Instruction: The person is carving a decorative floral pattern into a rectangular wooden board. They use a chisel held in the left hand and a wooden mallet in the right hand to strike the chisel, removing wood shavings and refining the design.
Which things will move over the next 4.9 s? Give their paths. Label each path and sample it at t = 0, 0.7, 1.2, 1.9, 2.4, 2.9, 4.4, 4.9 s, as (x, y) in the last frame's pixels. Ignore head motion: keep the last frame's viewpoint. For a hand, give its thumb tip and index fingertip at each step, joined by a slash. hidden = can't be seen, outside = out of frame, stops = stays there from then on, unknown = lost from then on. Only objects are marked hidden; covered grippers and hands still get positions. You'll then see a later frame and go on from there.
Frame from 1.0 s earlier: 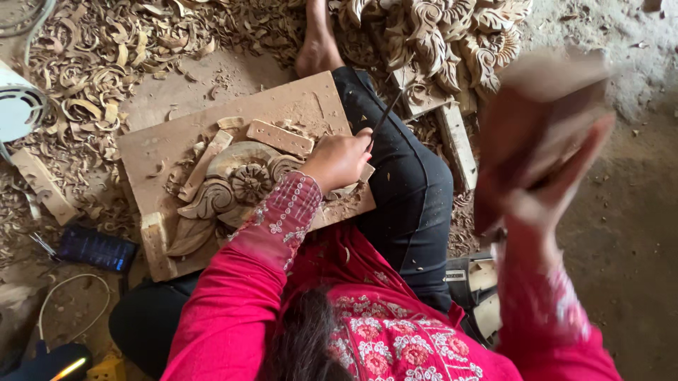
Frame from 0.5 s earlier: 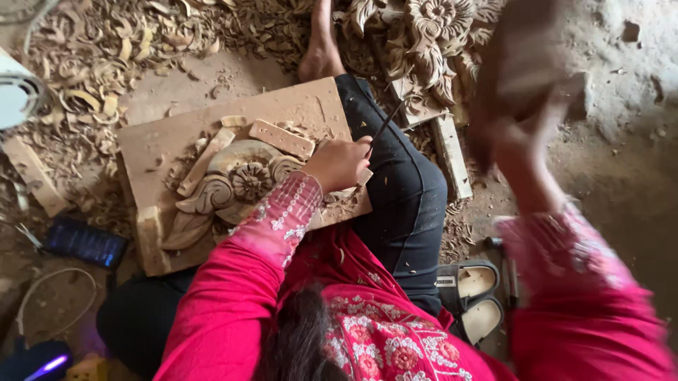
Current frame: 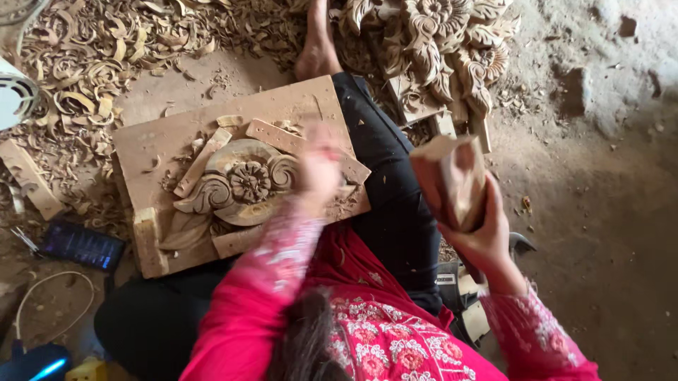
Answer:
metal carving chisel: (378, 165) (386, 222) (389, 213) (370, 175) (380, 199) (390, 222) (386, 240) (375, 230)
reddish-brown wooden mallet: (451, 190) (450, 209) (514, 226) (469, 231) (436, 222) (448, 215) (518, 244) (528, 249)
left hand: (315, 130)/(332, 156) (422, 252)/(403, 242) (431, 231)/(408, 232) (355, 166)/(367, 181) (364, 215)/(350, 209) (434, 248)/(429, 235) (429, 261)/(417, 259) (403, 228)/(388, 248)
right hand: (440, 226)/(488, 177) (433, 241)/(484, 200) (452, 266)/(509, 209) (458, 288)/(506, 212) (429, 261)/(468, 208) (433, 257)/(477, 208) (487, 291)/(546, 229) (489, 299)/(549, 235)

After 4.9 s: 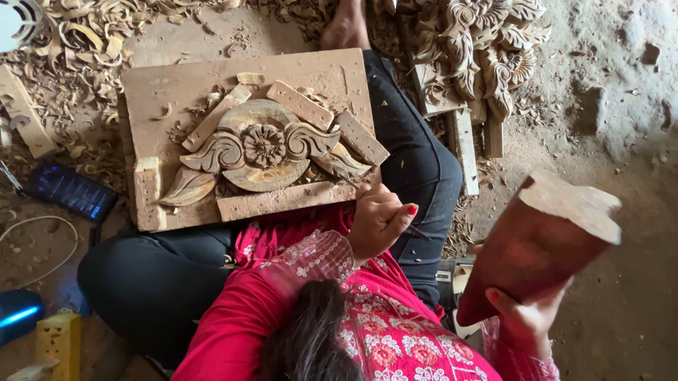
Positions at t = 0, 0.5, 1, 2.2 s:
metal carving chisel: (383, 207) (381, 210) (365, 214) (173, 214)
reddish-brown wooden mallet: (535, 246) (494, 289) (448, 240) (345, 190)
left hand: (414, 209)/(393, 228) (406, 205)/(387, 226) (407, 241)/(385, 237) (197, 211)/(198, 207)
right hand: (489, 290)/(557, 235) (439, 298)/(487, 256) (436, 290)/(478, 239) (345, 233)/(368, 166)

